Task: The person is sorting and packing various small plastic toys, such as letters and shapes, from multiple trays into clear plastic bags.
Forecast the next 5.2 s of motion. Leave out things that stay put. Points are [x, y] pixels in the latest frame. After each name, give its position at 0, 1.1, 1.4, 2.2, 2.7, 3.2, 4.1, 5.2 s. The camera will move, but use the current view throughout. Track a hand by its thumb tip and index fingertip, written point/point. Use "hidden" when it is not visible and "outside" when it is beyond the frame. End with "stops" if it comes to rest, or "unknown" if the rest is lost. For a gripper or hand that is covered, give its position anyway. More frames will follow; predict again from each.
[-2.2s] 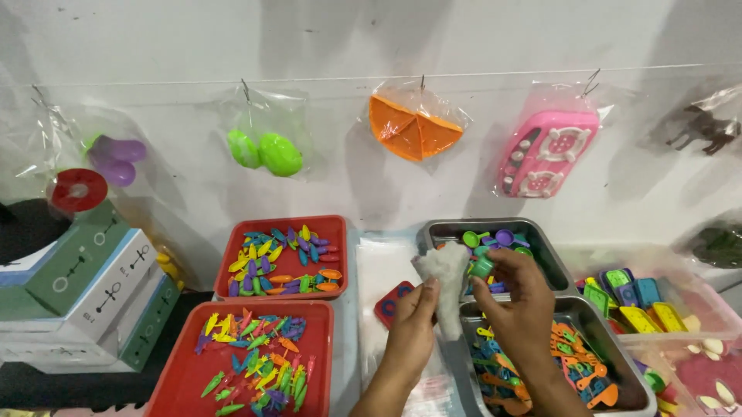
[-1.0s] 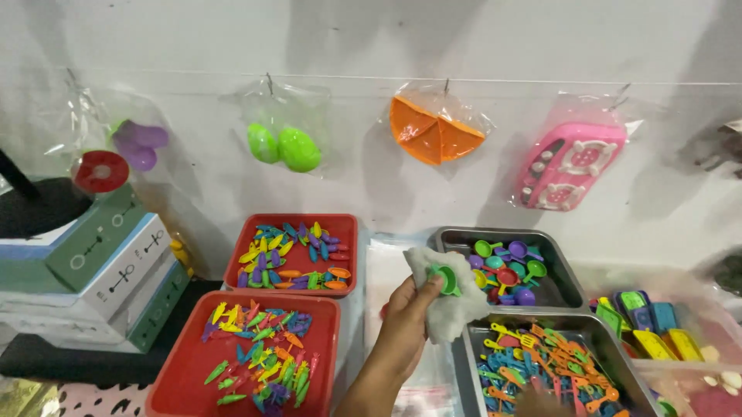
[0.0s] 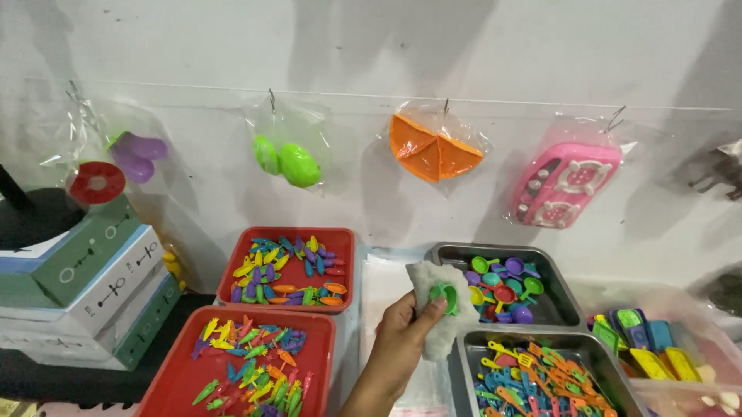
grey cloth with purple edge: [444, 306] [464, 304] [466, 311] [445, 299] [453, 321] [453, 317] [425, 300] [420, 297]
small green toy pot: [444, 298] [480, 294] [480, 298] [469, 320] [461, 335] [468, 331] [461, 322] [439, 321]
left hand: [439, 304]/[450, 303] [444, 318]/[463, 312] [460, 325]/[468, 300] [435, 307]/[439, 298] [448, 315]/[468, 305] [449, 328]/[464, 315] [420, 305]/[425, 311] [423, 334]/[426, 324]
right hand: [542, 411]/[552, 401] [475, 321]/[490, 292] [482, 319]/[484, 290] [455, 351]/[446, 304] [468, 337]/[458, 312] [469, 330]/[481, 319] [476, 322]/[478, 309] [448, 316]/[447, 315]

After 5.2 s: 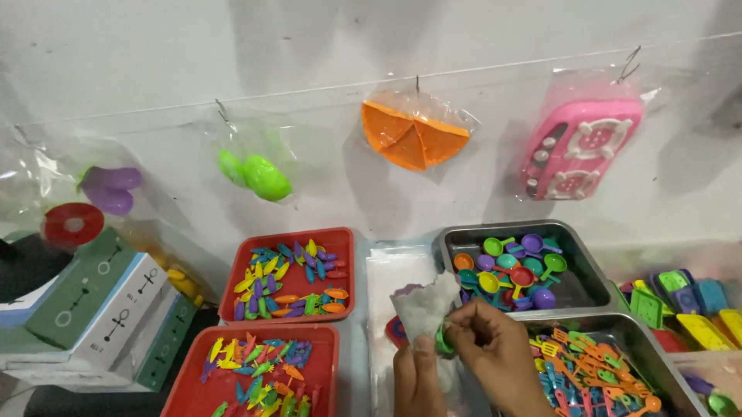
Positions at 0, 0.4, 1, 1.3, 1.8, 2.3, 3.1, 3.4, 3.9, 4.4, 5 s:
grey cloth with purple edge: [424, 310] [423, 316] [363, 297] [364, 301] [370, 306] [373, 310] [397, 311] [401, 312] [403, 316] [408, 313] [437, 342]
small green toy pot: [444, 339] [447, 323] [432, 338] [421, 321] hidden hidden hidden hidden hidden hidden [406, 300]
small red toy stove: [395, 331] [395, 331] [395, 331] [413, 345] [404, 321] [396, 303] stops
small purple toy pan: hidden hidden hidden hidden hidden hidden hidden hidden hidden [487, 301] [458, 344]
left hand: [430, 353]/[434, 339] [445, 358]/[440, 324] [333, 314]/[360, 301] [336, 315]/[359, 299] [336, 316]/[368, 300] [341, 318]/[376, 304] [390, 313]/[403, 315] [396, 315]/[406, 320] [399, 316]/[409, 324] [398, 326]/[412, 320] [431, 377]/[454, 361]
right hand: [454, 332]/[453, 332] [449, 332]/[455, 332] [443, 328]/[436, 322] [429, 320]/[416, 307] [431, 341]/[415, 301] [437, 291]/[449, 286] [550, 259]/[562, 264] [537, 280]/[535, 261] [530, 272]/[526, 255] [485, 302]/[479, 296] [458, 348]/[457, 336]

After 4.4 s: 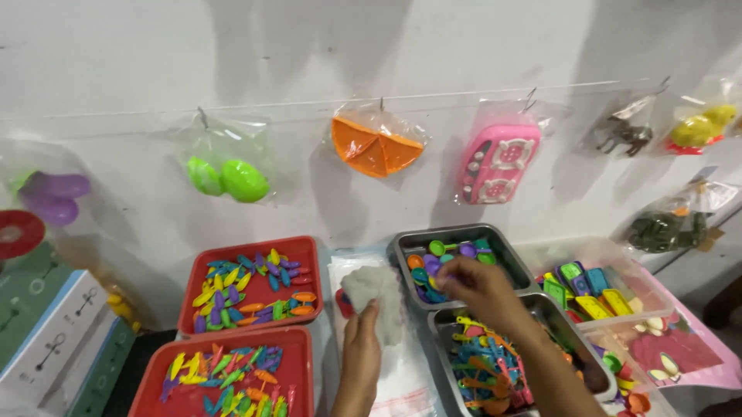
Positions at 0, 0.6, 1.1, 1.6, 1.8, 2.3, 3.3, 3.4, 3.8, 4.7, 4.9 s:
grey cloth with purple edge: [376, 299] [405, 318] [395, 321] [413, 330] [406, 320] [414, 319] [401, 315] [390, 308] [400, 317] [366, 303] [364, 309]
small purple toy pan: [444, 281] [422, 319] [402, 305] [429, 322] [426, 318] [418, 309] [427, 316] [418, 310] [396, 305] [445, 300] [411, 365]
left hand: [369, 310]/[378, 307] [401, 349]/[420, 333] [397, 323]/[399, 314] [407, 339]/[408, 334] [398, 332]/[399, 328] [411, 323]/[417, 310] [402, 328]/[403, 319] [391, 319]/[395, 309] [383, 321]/[399, 319] [364, 321]/[363, 295] [345, 310]/[351, 294]
right hand: [443, 282]/[437, 278] [422, 323]/[420, 314] [426, 329]/[418, 323] [430, 330]/[425, 324] [429, 332]/[422, 323] [425, 355]/[416, 339] [433, 319]/[435, 336] [422, 327]/[423, 340] [407, 347]/[408, 348] [457, 307]/[451, 290] [423, 359]/[416, 355]

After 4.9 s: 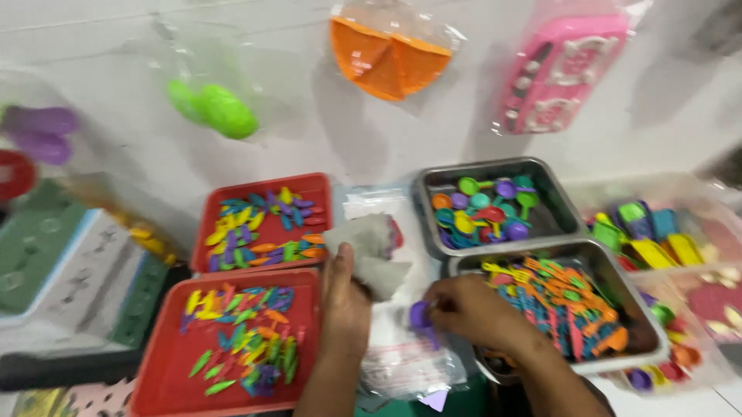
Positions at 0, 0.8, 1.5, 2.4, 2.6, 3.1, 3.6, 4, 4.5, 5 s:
grey cloth with purple edge: [369, 253] [383, 260] [383, 258] [421, 274] [401, 272] [366, 263] [445, 280] [420, 272] [424, 283] [430, 282]
small purple toy pan: [421, 315] hidden hidden hidden hidden [390, 254] stops
blue toy utensil set: hidden hidden hidden [486, 297] [458, 276] [398, 262] [479, 266] [449, 286] [456, 289] [455, 281]
left hand: [345, 254]/[355, 234] [373, 250]/[381, 245] [381, 251]/[383, 249] [415, 271]/[422, 268] [403, 277]/[405, 264] [318, 319]/[312, 294] [456, 292]/[441, 269] [438, 278]/[438, 279] [438, 290]/[437, 290] [416, 280]/[433, 276]
right hand: [436, 306]/[429, 302] [557, 293]/[559, 279] [528, 297]/[529, 284] [506, 281]/[514, 252] [475, 264]/[484, 254] [402, 251]/[394, 237] [492, 267]/[484, 259] [460, 275]/[456, 257] [466, 268]/[459, 256] [463, 262]/[464, 249]

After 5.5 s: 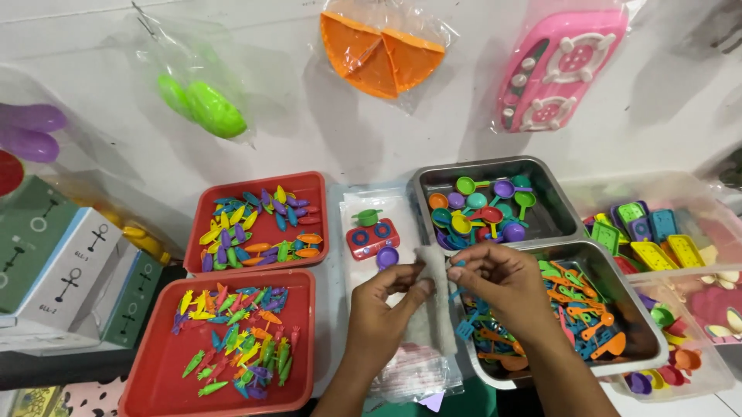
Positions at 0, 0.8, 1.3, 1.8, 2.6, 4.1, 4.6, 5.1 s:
grey cloth with purple edge: [432, 301] [433, 303] [442, 309] [435, 304] [391, 259] [426, 291] [427, 291] [391, 267]
blue toy utensil set: [461, 303] [449, 284] [441, 272] [453, 279] [453, 272] [430, 261] [431, 256] [444, 254]
left hand: [427, 294]/[430, 274] [427, 299]/[428, 284] [431, 298]/[428, 302] [430, 299]/[431, 277] [373, 259]/[381, 237] [426, 294]/[415, 243] [421, 285]/[410, 250] [383, 271]/[388, 242]
right hand: [455, 275]/[455, 262] [447, 281]/[445, 272] [450, 281]/[433, 263] [445, 292]/[434, 258] [475, 265]/[472, 257] [454, 271]/[453, 259] [454, 270]/[456, 257] [465, 262]/[461, 254]

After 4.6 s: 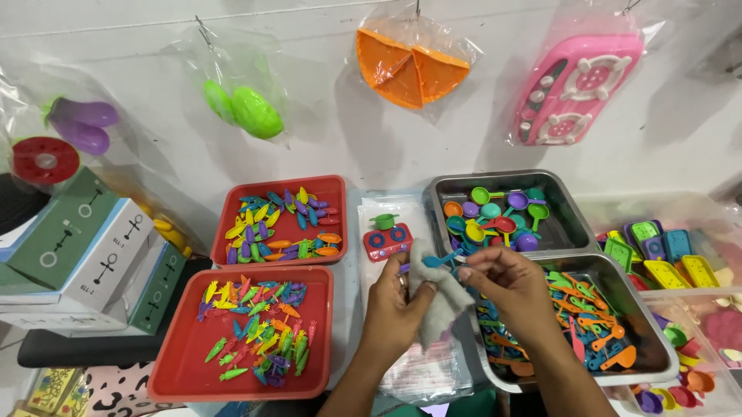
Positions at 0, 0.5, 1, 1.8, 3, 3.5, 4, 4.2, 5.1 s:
grey cloth with purple edge: [438, 295] [403, 271] [441, 291] [430, 290] [437, 286] [375, 249] [378, 267] [421, 285] [453, 274]
blue toy utensil set: [443, 262] [456, 261] [445, 245] [456, 260] [472, 271] [461, 270] [410, 268] stops
left hand: [433, 290]/[423, 255] [396, 275]/[401, 248] [418, 288]/[433, 263] [426, 270]/[428, 264] [444, 288]/[439, 272] [351, 255]/[362, 237] [356, 264]/[365, 244] [399, 279]/[415, 262] [447, 293]/[430, 285]
right hand: [465, 277]/[467, 265] [476, 269]/[472, 262] [466, 270]/[473, 252] [453, 298]/[449, 255] [461, 279]/[455, 264] [470, 270]/[469, 254] [432, 280]/[430, 248] [442, 282]/[438, 264] [466, 287]/[460, 273]

